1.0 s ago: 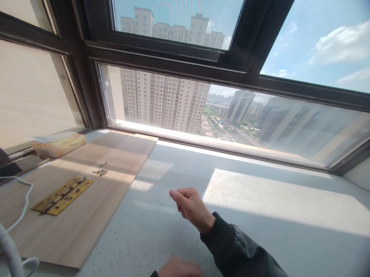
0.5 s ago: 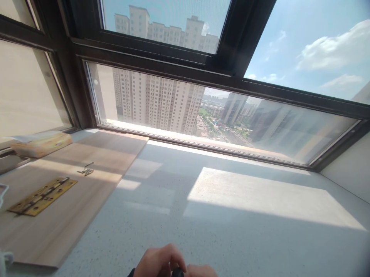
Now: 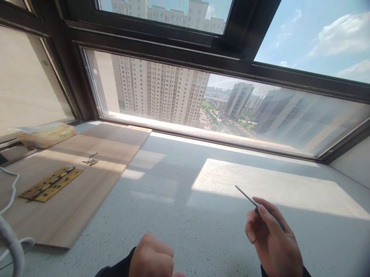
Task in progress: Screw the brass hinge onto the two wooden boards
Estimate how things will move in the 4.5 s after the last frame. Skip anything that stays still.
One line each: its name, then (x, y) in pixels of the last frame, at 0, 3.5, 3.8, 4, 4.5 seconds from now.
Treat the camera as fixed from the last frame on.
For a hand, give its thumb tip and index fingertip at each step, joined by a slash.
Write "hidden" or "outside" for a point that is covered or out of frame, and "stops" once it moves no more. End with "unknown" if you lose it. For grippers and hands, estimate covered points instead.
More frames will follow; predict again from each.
black-handled screwdriver: (260, 209) hidden (238, 213) (224, 183) (204, 180)
brass hinge: (52, 184) (162, 218) (185, 220) (189, 217) (189, 217)
light wooden board: (51, 165) (140, 201) (160, 203) (168, 207) (168, 207)
light wooden board: (88, 185) (193, 203) (211, 202) stops
small metal screw: hidden (176, 181) (189, 183) stops
small metal screw: hidden (175, 186) (189, 188) (193, 185) (193, 185)
small metal screw: (95, 154) (177, 176) (189, 177) stops
small bunch of metal screws: (92, 162) (182, 186) (197, 187) (200, 183) (200, 183)
left hand: (174, 254)/(146, 267) (128, 230)/(120, 202) (146, 259)/(142, 215) (144, 253)/(145, 208) (160, 176)/(152, 163)

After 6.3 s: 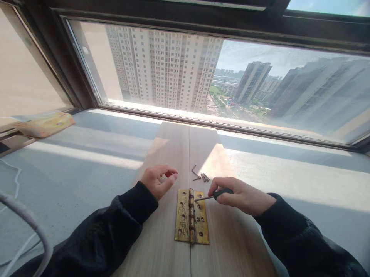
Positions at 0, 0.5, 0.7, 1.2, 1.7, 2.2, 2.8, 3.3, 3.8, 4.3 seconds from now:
black-handled screwdriver: (215, 195) (210, 194) (210, 193) (213, 194) (215, 188) (186, 179) (173, 163) stops
small metal screw: (203, 178) (203, 178) (203, 178) (203, 178) (203, 178) (203, 178) (203, 178) (189, 188) (186, 190) (185, 191)
left hand: (174, 174)/(177, 175) (175, 175)/(177, 178) (175, 175)/(177, 178) (175, 175)/(177, 179) (176, 176)/(178, 177) (179, 179)/(182, 178) (169, 166)/(171, 165) stops
right hand: (218, 199)/(211, 198) (209, 198)/(203, 198) (211, 198)/(204, 198) (215, 198)/(209, 198) (214, 191)/(209, 191) (196, 182)/(195, 174) (205, 177)/(210, 179) (193, 185)/(189, 187) (191, 189)/(188, 191) (191, 193)/(187, 193)

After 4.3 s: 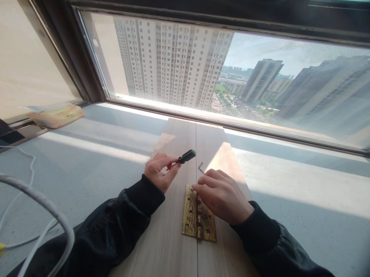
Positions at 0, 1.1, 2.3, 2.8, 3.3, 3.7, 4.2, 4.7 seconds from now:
right hand: (198, 190)/(194, 190) (197, 190)/(193, 194) (196, 187)/(197, 188) (191, 188)/(195, 189) (189, 189)/(196, 191) stops

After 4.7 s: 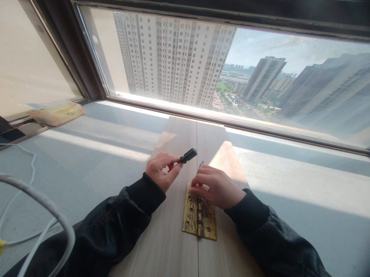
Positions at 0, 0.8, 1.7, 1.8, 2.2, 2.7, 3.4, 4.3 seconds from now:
black-handled screwdriver: (182, 158) (191, 173) (225, 160) (231, 170) (220, 174) (228, 172) (224, 178) (219, 181)
small metal screw: hidden hidden (208, 174) (208, 174) (208, 174) (215, 175) (209, 184) (210, 188)
left hand: (181, 163)/(182, 163) (188, 174)/(190, 175) (183, 169)/(185, 174) (183, 169)/(184, 173) (182, 168)/(185, 168) (182, 168)/(184, 169) stops
right hand: (191, 190)/(193, 190) (195, 175)/(195, 163) (231, 145)/(230, 151) (230, 151)/(226, 156) (208, 177)/(214, 178) (219, 174)/(224, 178) (215, 183)/(212, 186) (213, 185)/(213, 189)

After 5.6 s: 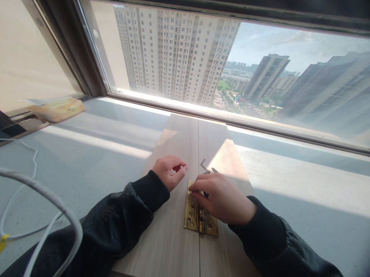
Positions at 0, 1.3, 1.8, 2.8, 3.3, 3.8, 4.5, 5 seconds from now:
black-handled screwdriver: hidden hidden hidden (214, 179) (218, 175) (239, 169) (218, 182) (214, 187)
small metal screw: (204, 167) (204, 167) (204, 167) (194, 171) (181, 166) (180, 167) (191, 161) (195, 167)
small metal screw: (206, 172) (206, 172) (205, 174) (197, 176) hidden hidden hidden (189, 183)
left hand: (186, 167)/(188, 170) (186, 167)/(187, 171) (187, 167)/(188, 171) (195, 178)/(192, 182) (179, 164)/(177, 171) (179, 165)/(174, 169) (192, 162)/(186, 167) (197, 166)/(191, 171)
right hand: (195, 193)/(191, 196) (190, 194)/(196, 196) (209, 171)/(210, 171) (195, 179)/(197, 179) (201, 173)/(201, 178) (221, 169)/(227, 176) (194, 185)/(200, 179) (193, 184)/(192, 187)

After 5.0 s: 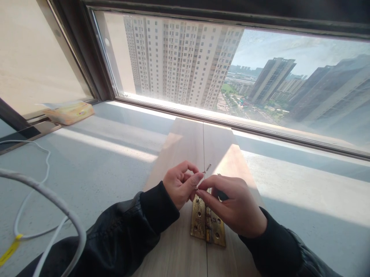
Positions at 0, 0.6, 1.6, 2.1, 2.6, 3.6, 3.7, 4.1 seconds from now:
black-handled screwdriver: (222, 195) (222, 202) (215, 211) hidden hidden (225, 205) (268, 202) (202, 239)
small metal screw: (203, 173) (195, 167) (197, 170) stops
small metal screw: (197, 189) (203, 206) hidden hidden hidden hidden (199, 215) hidden
left hand: (205, 172)/(198, 177) (195, 166)/(191, 173) (197, 171)/(192, 177) stops
right hand: (201, 191)/(200, 193) (211, 205)/(205, 209) (203, 214)/(209, 219) (200, 210)/(208, 215) (194, 215)/(209, 213) (199, 214)/(216, 213) (237, 194)/(238, 211) (220, 238)/(225, 251)

